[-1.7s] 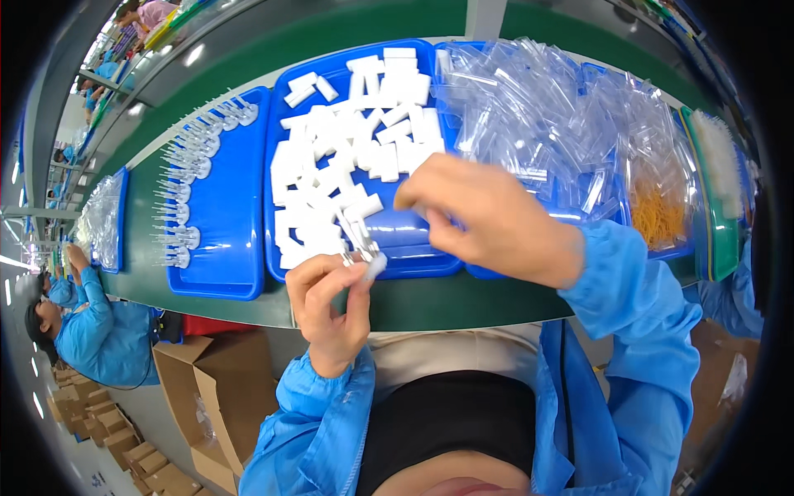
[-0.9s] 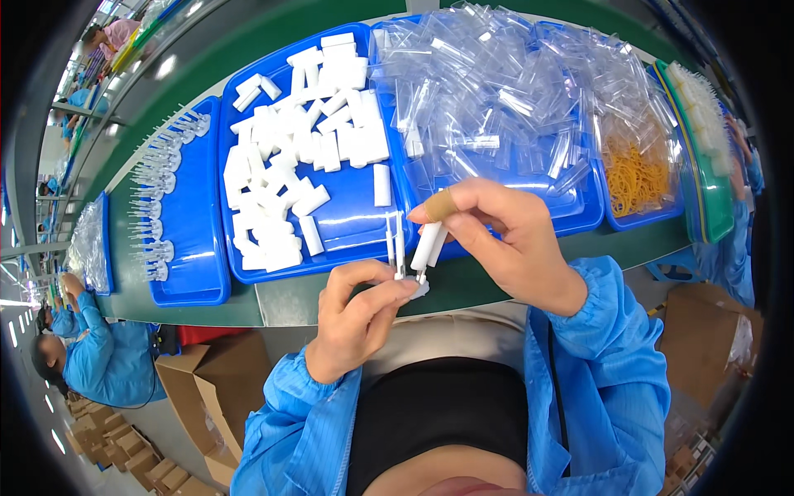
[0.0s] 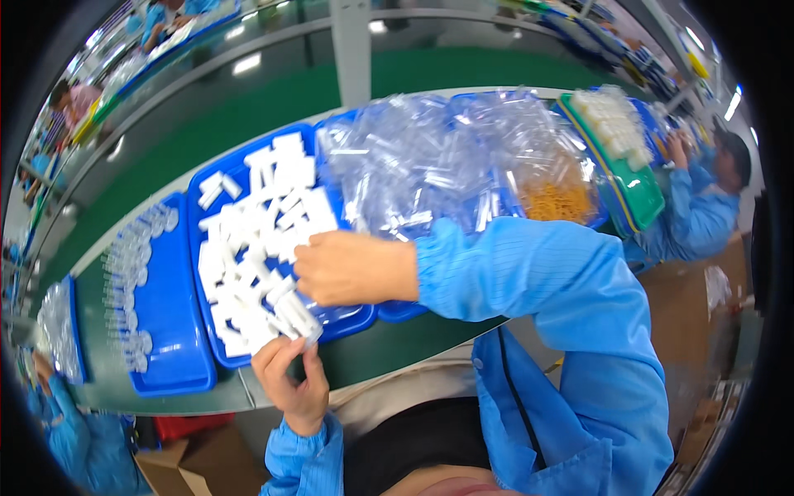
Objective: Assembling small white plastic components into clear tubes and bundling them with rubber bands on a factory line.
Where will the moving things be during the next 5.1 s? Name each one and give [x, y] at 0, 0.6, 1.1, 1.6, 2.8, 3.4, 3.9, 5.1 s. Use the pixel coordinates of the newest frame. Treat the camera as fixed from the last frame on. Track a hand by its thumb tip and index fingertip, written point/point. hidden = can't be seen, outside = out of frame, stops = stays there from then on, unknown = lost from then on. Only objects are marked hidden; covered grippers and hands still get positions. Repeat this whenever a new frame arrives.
clear multi-pronged plastic holder: [296, 322] [277, 318] [405, 318] [401, 299] [247, 311] [398, 306] [427, 298] [252, 327]
small white plastic block: [299, 315] [281, 309] [420, 314] [418, 308] [251, 299] [414, 300] [447, 292] hidden
small white plastic block: hidden hidden [422, 233] hidden hidden [395, 297] [423, 286] hidden
small white plastic block: hidden hidden hidden hidden hidden [429, 230] [442, 259] hidden
left hand: [307, 346]/[299, 342] [294, 342]/[277, 339] [393, 358]/[415, 344] [403, 338]/[413, 318] [264, 327]/[248, 322] [391, 343]/[404, 328] [425, 336]/[441, 316] [262, 340]/[246, 340]
right hand: [327, 286]/[326, 278] [319, 289]/[309, 279] [424, 235]/[419, 211] [428, 299]/[413, 291] [300, 289]/[290, 278] [431, 226]/[422, 201] [448, 242]/[439, 233] [297, 302]/[290, 277]

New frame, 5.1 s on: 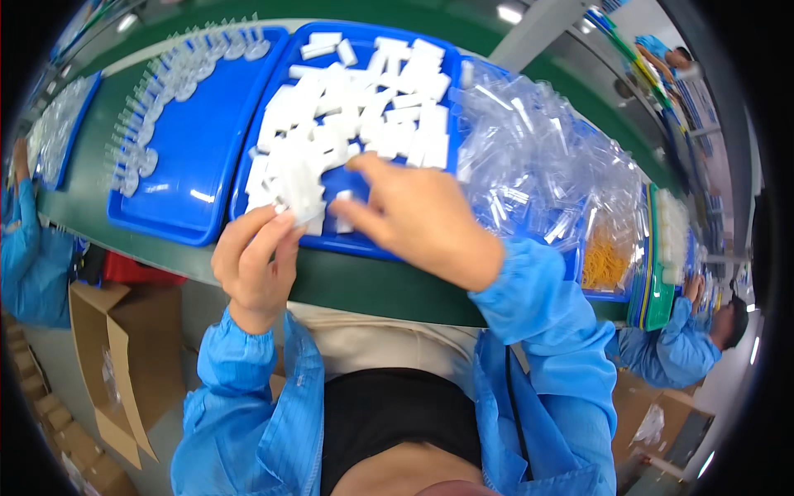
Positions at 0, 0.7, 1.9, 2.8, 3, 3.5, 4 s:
clear multi-pronged plastic holder: [298, 205] [279, 198] [462, 269] [325, 194] [325, 193] [326, 193] [337, 187]
small white plastic block: [344, 212] hidden [467, 240] hidden hidden hidden hidden
left hand: [296, 225]/[288, 215] [280, 221]/[277, 212] [439, 288]/[449, 274] [325, 226]/[313, 211] [320, 225]/[310, 212] [329, 218]/[325, 207] [335, 214]/[335, 203]
right hand: [361, 204]/[367, 175] [362, 222]/[352, 201] [483, 264]/[477, 249] [384, 197]/[378, 181] [382, 210]/[380, 195] [391, 209]/[389, 196] [382, 203]/[383, 189]

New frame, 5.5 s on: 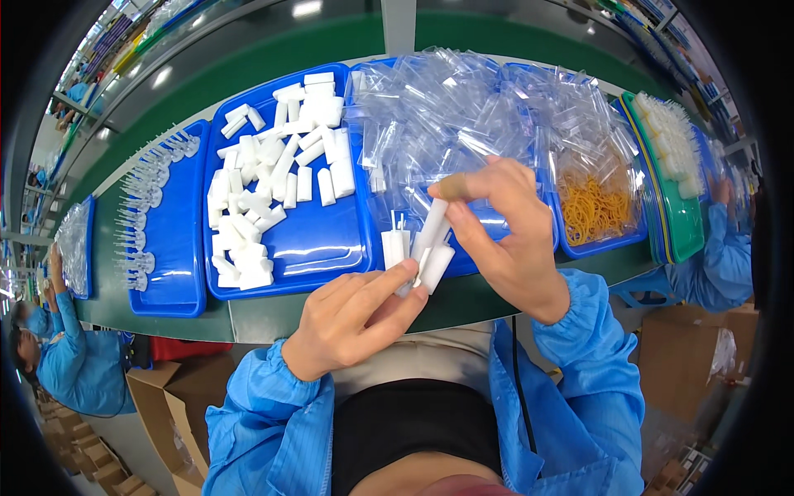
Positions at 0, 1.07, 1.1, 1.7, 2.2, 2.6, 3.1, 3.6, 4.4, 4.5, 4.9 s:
clear multi-pronged plastic holder: [412, 267] [416, 257] [418, 260] [429, 260] [434, 282] [349, 229] [422, 244] stops
small white plastic block: [431, 228] [436, 267] [437, 271] [437, 265] hidden hidden hidden hidden hidden hidden hidden
clear plastic tube: hidden hidden hidden hidden hidden hidden [506, 201] [483, 235] [472, 236] [473, 237] [468, 231]
left hand: [395, 299]/[417, 291] [408, 295]/[380, 250] [413, 297]/[385, 248] [410, 294]/[401, 259] [431, 314]/[429, 278] [336, 241]/[330, 213] [420, 270]/[413, 236] [431, 268]/[428, 235] stops
right hand: [456, 211]/[446, 200] [451, 272]/[448, 258] [451, 274]/[449, 261] [463, 279]/[465, 250] [456, 307]/[461, 274] [428, 223]/[435, 206] [488, 220]/[511, 159] [466, 245]/[494, 205] [465, 251]/[492, 215] [464, 253]/[488, 216] [464, 244]/[483, 213]

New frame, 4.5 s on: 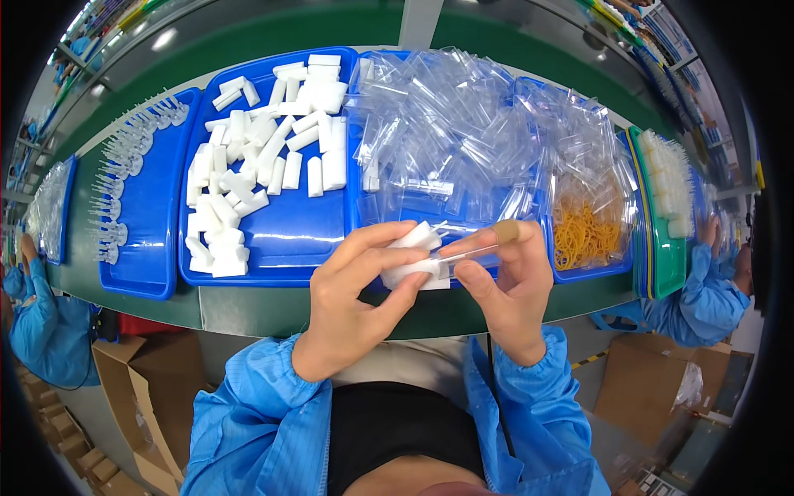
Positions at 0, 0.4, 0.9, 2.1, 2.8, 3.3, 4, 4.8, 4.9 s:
clear multi-pronged plastic holder: [416, 260] [414, 258] [433, 260] [350, 244] [384, 258] [411, 266] [409, 269] [418, 269] [420, 272]
clear plastic tube: hidden hidden hidden [458, 232] [484, 230] [482, 243] [461, 263] [451, 270] [451, 273]
left hand: [418, 276]/[421, 251] [420, 276]/[423, 247] [411, 289]/[424, 256] [353, 270]/[347, 234] [388, 281]/[384, 249] [416, 291]/[417, 260] [418, 276]/[419, 259] [416, 290]/[422, 260] [413, 292]/[421, 261]
right hand: [454, 269]/[484, 234] [454, 258]/[479, 229] [477, 248]/[496, 220] [459, 248]/[457, 226] [468, 248]/[486, 202] [452, 251]/[468, 217] [449, 262]/[461, 245] [436, 276]/[447, 254] [440, 276]/[450, 254]

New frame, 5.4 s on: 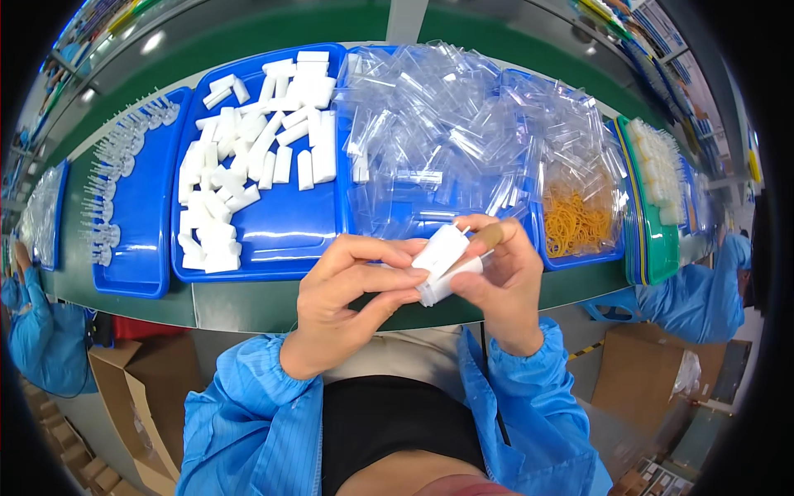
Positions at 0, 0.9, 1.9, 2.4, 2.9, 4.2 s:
clear multi-pronged plastic holder: [442, 268] [345, 236] [417, 245] [410, 259] [412, 256] [428, 257]
clear plastic tube: [457, 278] [370, 237] hidden hidden hidden hidden
clear plastic tube: hidden [425, 217] [487, 221] [457, 245] [459, 250] [441, 262]
left hand: [407, 289]/[414, 277] [342, 254]/[337, 224] [415, 269]/[415, 240] [404, 271]/[402, 248] [413, 278]/[414, 256] [402, 289]/[404, 258]
right hand: [447, 279]/[472, 239] [459, 233]/[458, 208] [488, 221]/[502, 178] [448, 248]/[480, 220] [444, 257]/[488, 224] [483, 241]/[500, 212]

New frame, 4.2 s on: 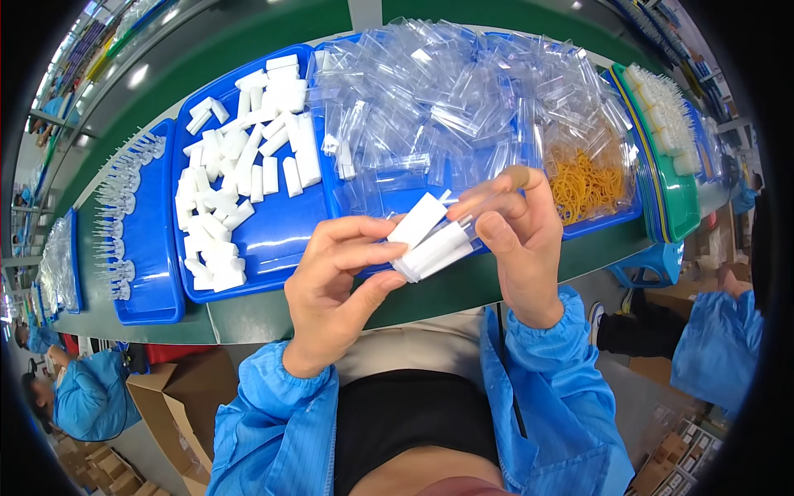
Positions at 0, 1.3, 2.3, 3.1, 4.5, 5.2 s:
clear multi-pronged plastic holder: [426, 242] [340, 211] [427, 241] [420, 236] [450, 273] [372, 228]
clear plastic tube: hidden [433, 219] [483, 236] [473, 230] [466, 275] [390, 235]
left hand: [404, 279]/[400, 247] [339, 240]/[327, 212] [432, 267]/[428, 240] [421, 262]/[424, 234] [428, 301]/[417, 279] [360, 257]/[354, 221]
right hand: [482, 217]/[498, 183] [447, 229]/[431, 215] [461, 247]/[509, 204] [466, 236]/[498, 195] [468, 265]/[478, 230] [413, 229]/[417, 191]

